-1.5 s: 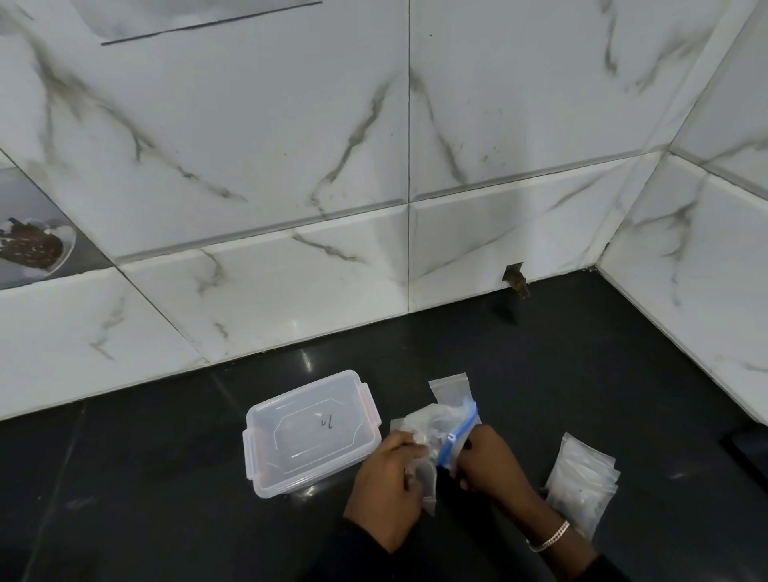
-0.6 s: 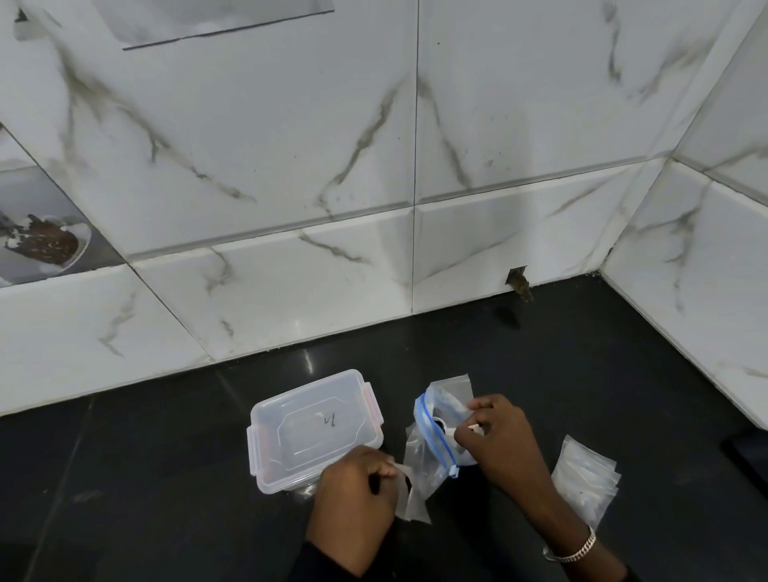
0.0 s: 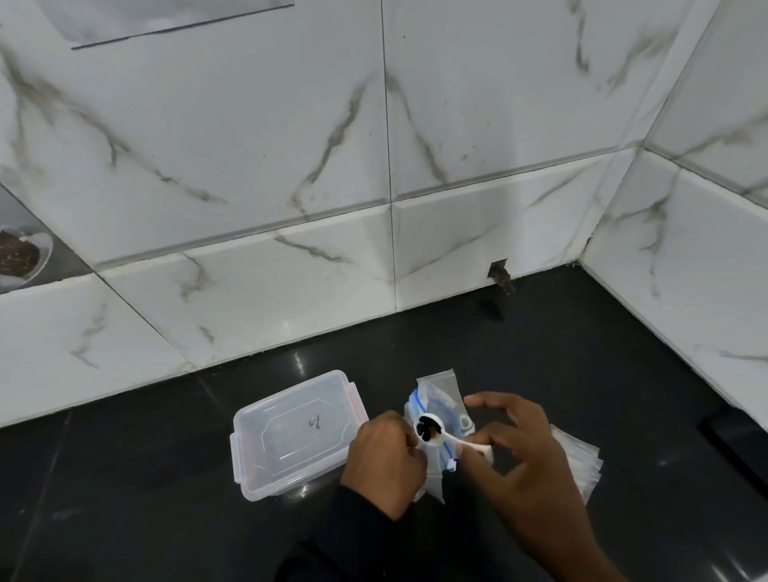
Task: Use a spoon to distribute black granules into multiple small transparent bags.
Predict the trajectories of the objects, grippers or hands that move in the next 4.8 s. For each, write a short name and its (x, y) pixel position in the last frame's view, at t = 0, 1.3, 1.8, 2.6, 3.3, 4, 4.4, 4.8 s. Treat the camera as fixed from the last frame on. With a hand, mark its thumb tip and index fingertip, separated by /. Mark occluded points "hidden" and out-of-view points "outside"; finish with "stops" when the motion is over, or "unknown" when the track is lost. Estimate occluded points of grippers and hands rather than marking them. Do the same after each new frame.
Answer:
large zip bag with blue seal: (437, 430) (437, 430) (437, 430) (437, 430) (446, 423) (407, 462) (410, 481) (416, 488)
white plastic spoon: (449, 437) (463, 423) (467, 424) (475, 425) (438, 432) (403, 477) hidden hidden
small transparent bag: (431, 482) (421, 472) (447, 482) (572, 530) (560, 511) stops
small transparent bag: (440, 385) (440, 385) (440, 385) (440, 385) (440, 385) (437, 411) (441, 471) (426, 503)
left hand: (414, 436)/(415, 435) (403, 444)/(407, 437) (426, 438)/(433, 445) (565, 479)/(552, 453) (421, 443)/(411, 432) (403, 478)/(408, 466) (430, 479)/(422, 482) (425, 488)/(421, 502)
right hand: (460, 454)/(467, 466) (466, 432)/(470, 439) (458, 466)/(465, 417) (581, 500)/(577, 504) (531, 423)/(545, 421) (445, 398)/(450, 393) (452, 475)/(447, 458) (430, 514)/(433, 507)

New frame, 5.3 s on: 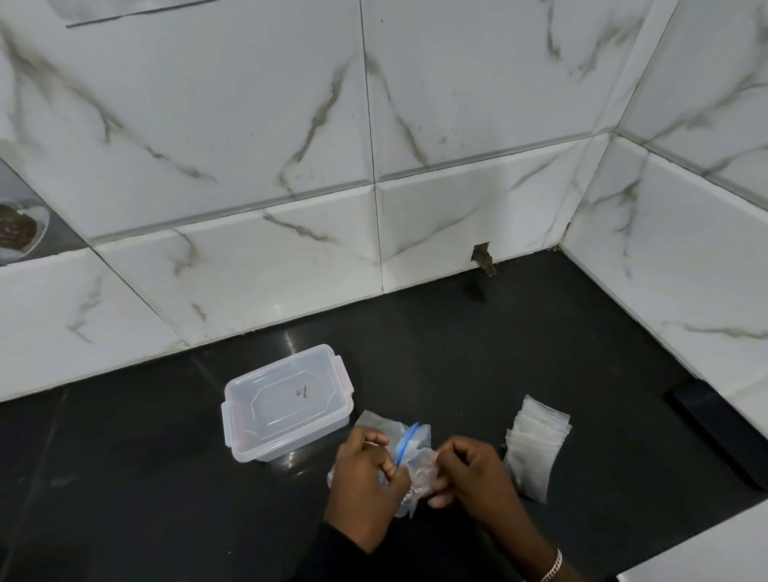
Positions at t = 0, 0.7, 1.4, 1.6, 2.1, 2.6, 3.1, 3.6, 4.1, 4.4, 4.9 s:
large zip bag with blue seal: (394, 454) (365, 454) (359, 460) (365, 458) (387, 448) (390, 427) (386, 425) (386, 430) (391, 415) (390, 421) (389, 436)
white plastic spoon: hidden hidden (368, 457) (373, 468) (395, 454) (392, 436) (393, 433) (398, 425) (404, 417) (401, 430) (401, 424)
small transparent bag: (419, 476) (418, 494) (378, 533) (357, 532) (371, 497) (377, 464) (377, 461) (399, 439) (375, 439) (382, 455) (414, 413)
left hand: (404, 469)/(396, 485) (410, 481)/(420, 485) (377, 507)/(399, 479) (352, 510)/(351, 460) (356, 474)/(371, 481) (355, 450)/(371, 441) (355, 452)/(370, 437) (374, 426)/(392, 415) (351, 429)/(362, 416) (356, 443)/(372, 436) (381, 406)/(402, 400)
right hand: (438, 459)/(434, 471) (423, 475)/(426, 470) (402, 469)/(393, 462) (407, 442)/(396, 439) (414, 424)/(402, 427) (394, 439)/(399, 431) (393, 442)/(399, 445) (391, 453)/(395, 436) (421, 415)/(425, 427) (397, 438)/(400, 427) (403, 433)/(409, 427)

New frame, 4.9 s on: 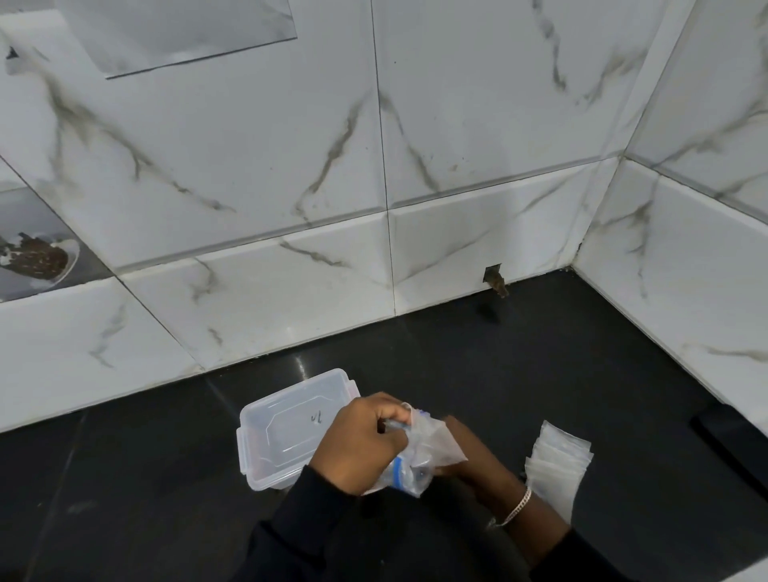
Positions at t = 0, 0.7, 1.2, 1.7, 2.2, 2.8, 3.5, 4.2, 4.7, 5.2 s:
large zip bag with blue seal: (406, 466) (393, 442) (391, 441) (387, 434) (397, 442) (415, 423) (415, 423) (415, 423) (415, 423) (443, 391)
white plastic spoon: (417, 452) (418, 443) (409, 451) (400, 459) (412, 457) (427, 455) (485, 445) (444, 482) (477, 430) (441, 436)
small transparent bag: (432, 443) (383, 481) (406, 470) (404, 530) (425, 503) (405, 502) (426, 488) (437, 495) (429, 504) (404, 496)
left hand: (398, 435)/(419, 429) (353, 476)/(369, 475) (378, 452)/(398, 448) (382, 530)/(398, 527) (396, 503)/(423, 488) (393, 491)/(404, 495) (422, 465)/(424, 460) (435, 470)/(427, 453) (433, 452)/(427, 483) (426, 410)/(411, 425)
right hand: (419, 461)/(425, 455) (435, 454)/(438, 456) (381, 471)/(387, 444) (410, 466)/(420, 471) (429, 471)/(427, 474) (448, 455)/(448, 468) (507, 463)/(514, 479) (464, 515)/(466, 512) (487, 449)/(492, 454) (440, 434)/(451, 444)

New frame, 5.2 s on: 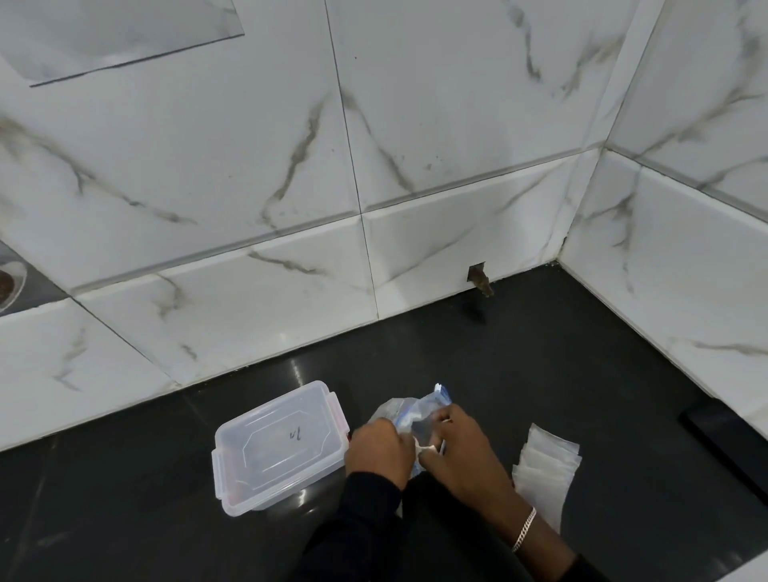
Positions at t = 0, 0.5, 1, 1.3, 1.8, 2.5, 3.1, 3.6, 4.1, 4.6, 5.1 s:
large zip bag with blue seal: (410, 420) (396, 438) (384, 474) (388, 471) (343, 491) (366, 466) (388, 512) stops
white plastic spoon: (425, 449) (396, 449) (388, 478) (395, 476) (398, 472) (403, 467) (467, 470) (421, 509) (418, 515) (454, 498) (408, 472)
small transparent bag: (385, 518) (357, 512) (334, 526) (354, 532) (359, 521) (365, 508) (402, 510) (413, 510) (411, 511) (404, 508) (390, 501)
left hand: (408, 423)/(393, 439) (361, 454)/(354, 476) (343, 477)/(342, 497) (373, 466)/(357, 490) (441, 451)/(432, 466) (361, 447)/(359, 470) (386, 495)/(397, 484) (396, 490)/(402, 478) (400, 494)/(401, 478) (383, 502)/(388, 485) (373, 490)/(379, 481)
right hand: (423, 447)/(435, 457) (393, 456)/(397, 453) (394, 486)/(393, 480) (385, 476)/(383, 468) outside (425, 468)/(428, 477) (490, 481)/(495, 497) (430, 556)/(438, 545) (441, 559)/(447, 556) (483, 502)/(481, 515) (454, 467)/(454, 466)

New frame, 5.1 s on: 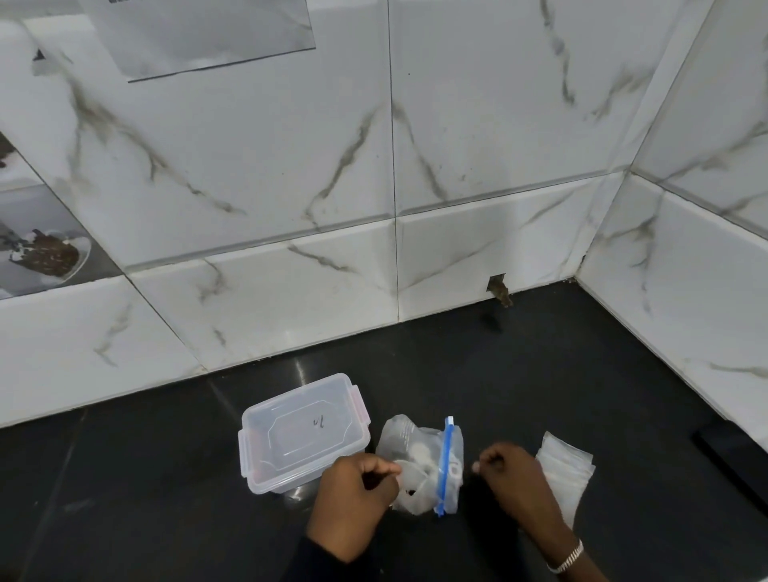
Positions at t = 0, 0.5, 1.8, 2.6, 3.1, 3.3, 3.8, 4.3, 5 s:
large zip bag with blue seal: (422, 460) (422, 460) (461, 434) (404, 488) (355, 528) (334, 513) (329, 517) (335, 520) (325, 534)
white plastic spoon: (432, 461) hidden hidden (427, 489) (382, 495) (363, 497) (369, 507) (362, 517) (363, 482)
small transparent bag: (412, 488) (445, 525) (559, 488) (552, 524) stops
left hand: (398, 475)/(404, 468) (451, 521)/(435, 503) (497, 444)/(474, 423) (410, 500)/(416, 504) (376, 527)/(386, 529) (351, 513)/(358, 527) (347, 509)/(356, 517) (358, 503)/(354, 516) (329, 516)/(316, 497)
right hand: (472, 463)/(473, 462) (459, 513)/(464, 514) (564, 466)/(576, 458) (423, 491)/(417, 469) (382, 521)/(394, 513) (379, 507)/(381, 499) (386, 521)/(400, 526) (378, 530)/(394, 536) (394, 489)/(395, 489)

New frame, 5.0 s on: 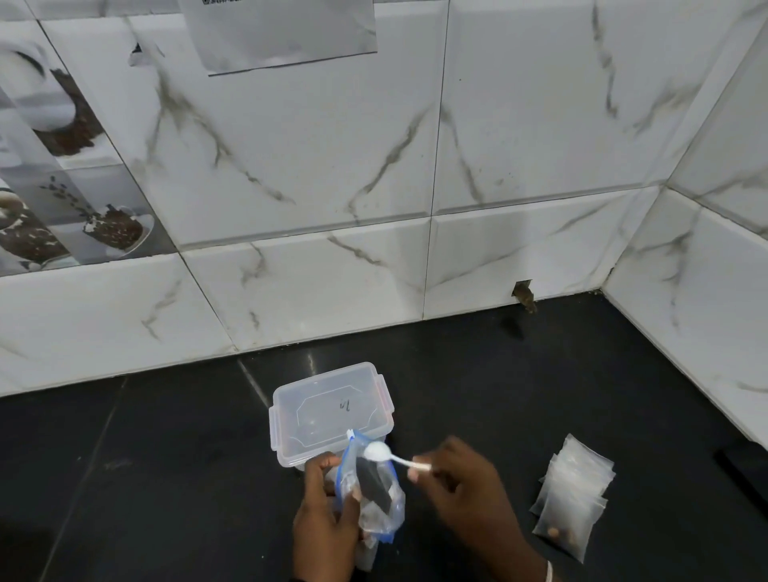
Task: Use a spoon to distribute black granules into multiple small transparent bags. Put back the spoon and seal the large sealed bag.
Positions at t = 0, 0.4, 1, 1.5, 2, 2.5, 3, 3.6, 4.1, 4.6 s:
large zip bag with blue seal: (370, 490) (362, 498) (361, 485) (360, 479) (359, 484) (371, 488) (375, 482) (383, 522) (382, 519) (361, 536)
white plastic spoon: (394, 458) (454, 390) (426, 387) (425, 395) stops
left hand: (356, 489)/(346, 469) (344, 508)/(350, 475) (344, 493)/(349, 471) (352, 489)/(344, 486) (359, 488)/(335, 477) (339, 510)/(323, 507) (324, 502)/(326, 504) (357, 535)/(354, 508) (314, 463)/(318, 464) (340, 478)/(348, 480)
right hand: (420, 470)/(421, 470) (462, 415)/(459, 427) (438, 426)/(433, 410) (389, 497)/(385, 494) (388, 500)/(399, 501) (424, 483)/(431, 480) (434, 478)/(423, 465) (421, 475)/(409, 447) (427, 444)/(418, 445) (338, 483)/(336, 458)

